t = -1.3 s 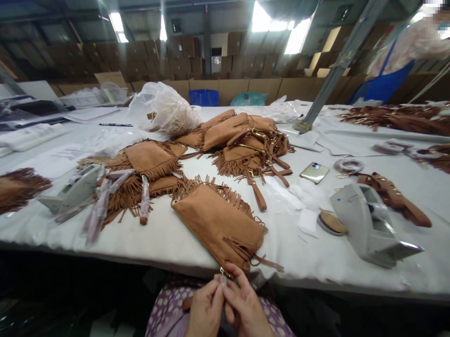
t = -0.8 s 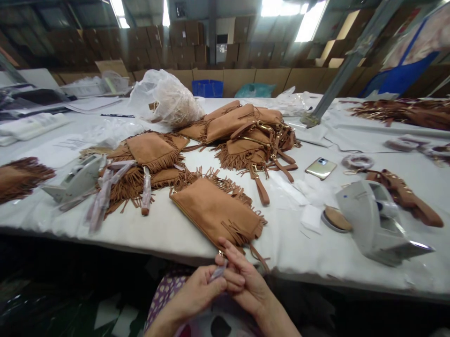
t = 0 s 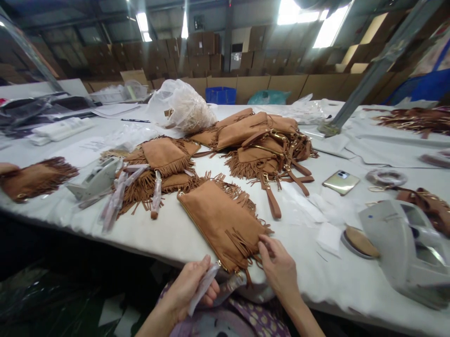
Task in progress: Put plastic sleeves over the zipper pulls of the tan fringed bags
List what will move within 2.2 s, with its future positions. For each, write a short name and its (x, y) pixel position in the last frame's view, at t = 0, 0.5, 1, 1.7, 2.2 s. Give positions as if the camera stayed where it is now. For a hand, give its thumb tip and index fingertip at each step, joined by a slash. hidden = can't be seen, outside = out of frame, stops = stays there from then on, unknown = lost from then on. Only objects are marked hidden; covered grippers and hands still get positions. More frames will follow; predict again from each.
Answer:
clear plastic sleeve: (203, 287) (207, 301) (229, 313) (228, 308) (223, 309)
left hand: (211, 254)/(217, 285) (219, 273)/(215, 272) (216, 270)/(219, 281) (219, 269)/(221, 282) (211, 266)/(219, 277)
right hand: (259, 244)/(256, 237) (243, 277)/(239, 274) (221, 274)/(218, 285) (216, 278)/(213, 291) (214, 279)/(211, 291)

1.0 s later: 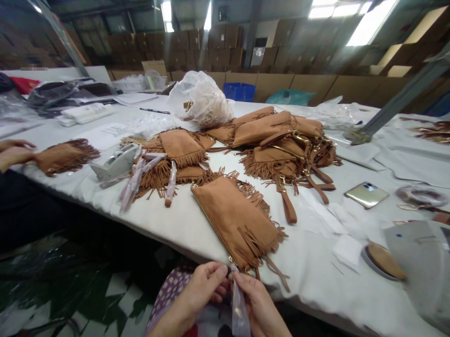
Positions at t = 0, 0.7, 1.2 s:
right hand: (234, 271)/(229, 280) (228, 273)/(223, 285) (226, 274)/(221, 285)

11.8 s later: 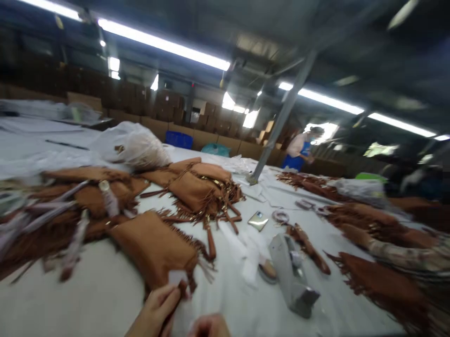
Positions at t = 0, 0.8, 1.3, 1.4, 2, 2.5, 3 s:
clear plastic sleeve: (181, 300) outside (177, 336) outside outside outside (199, 296)
left hand: (186, 259)/(185, 269) (181, 281)/(183, 295) (181, 283)/(184, 296) (180, 282)/(183, 295) (182, 280)/(183, 293) (179, 276)/(183, 289) (184, 309)/(189, 328)
right hand: (187, 321)/(189, 334) outside outside outside outside (180, 332)/outside (205, 281)/(201, 282)

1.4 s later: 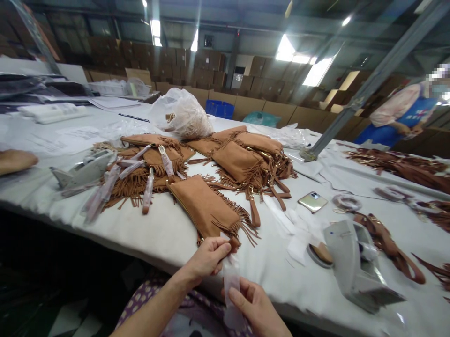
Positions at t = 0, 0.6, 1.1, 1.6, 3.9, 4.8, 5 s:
clear plastic sleeve: (232, 287) (229, 290) (234, 299) (251, 259) hidden (186, 284) (193, 286)
left hand: (235, 242)/(235, 252) (236, 241)/(235, 252) (232, 237)/(234, 248) (238, 265)/(242, 280) unknown
right hand: (231, 287)/(224, 292) (228, 306)/(225, 312) (235, 280)/(233, 287) (258, 248)/(253, 248) unknown

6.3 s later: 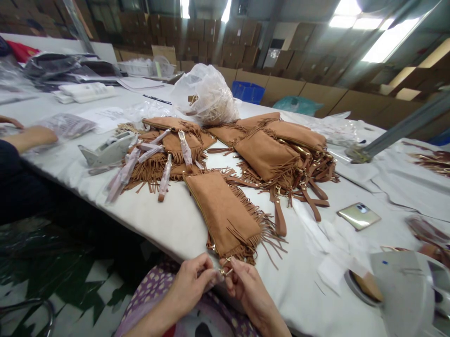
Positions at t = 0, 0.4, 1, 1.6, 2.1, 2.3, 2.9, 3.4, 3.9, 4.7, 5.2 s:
tan fringed bag with wrist strap: (223, 213) (223, 213) (223, 215) (224, 218) (219, 220) (219, 220) (219, 220) (220, 220) (218, 219) (215, 218) (215, 220)
clear plastic sleeve: (212, 280) (212, 280) (216, 275) (196, 289) (195, 291) (199, 287) (200, 288) (199, 288) (180, 301) (186, 293) (180, 303)
left hand: (216, 269)/(213, 277) (214, 278)/(212, 281) (223, 265)/(223, 275) (208, 278)/(206, 290) (205, 272)/(204, 288) (202, 274)/(203, 282) (208, 281)/(203, 295) (215, 268)/(212, 268) (208, 261)/(205, 268) (188, 286)/(187, 296) (180, 302)/(184, 301)
right hand: (230, 257)/(222, 265) (232, 256)/(226, 267) (225, 262)/(225, 272) (223, 263)/(219, 264) (206, 268)/(204, 273) (210, 263)/(209, 269) (212, 267)/(217, 261) (213, 264)/(207, 266) (202, 268)/(204, 285) (231, 280)/(231, 293) (193, 265)/(196, 282)

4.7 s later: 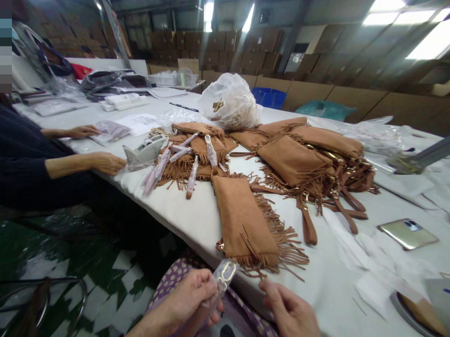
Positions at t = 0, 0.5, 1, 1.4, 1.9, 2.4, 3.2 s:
tan fringed bag with wrist strap: (244, 218) (244, 221) (252, 213) (250, 215) stops
clear plastic sleeve: (218, 286) (212, 295) (210, 280) (211, 280) (217, 270) (216, 267) (221, 262)
left hand: (221, 279)/(218, 289) (212, 293)/(214, 294) (239, 222)/(238, 220) (228, 253)/(230, 272) (222, 256)/(222, 275) (221, 253)/(226, 270) (221, 268)/(232, 258)
right hand: (263, 280)/(261, 294) (224, 261)/(226, 278) (226, 251)/(227, 260) (229, 245)/(229, 257) (225, 245)/(225, 260) (220, 252)/(225, 266) unknown

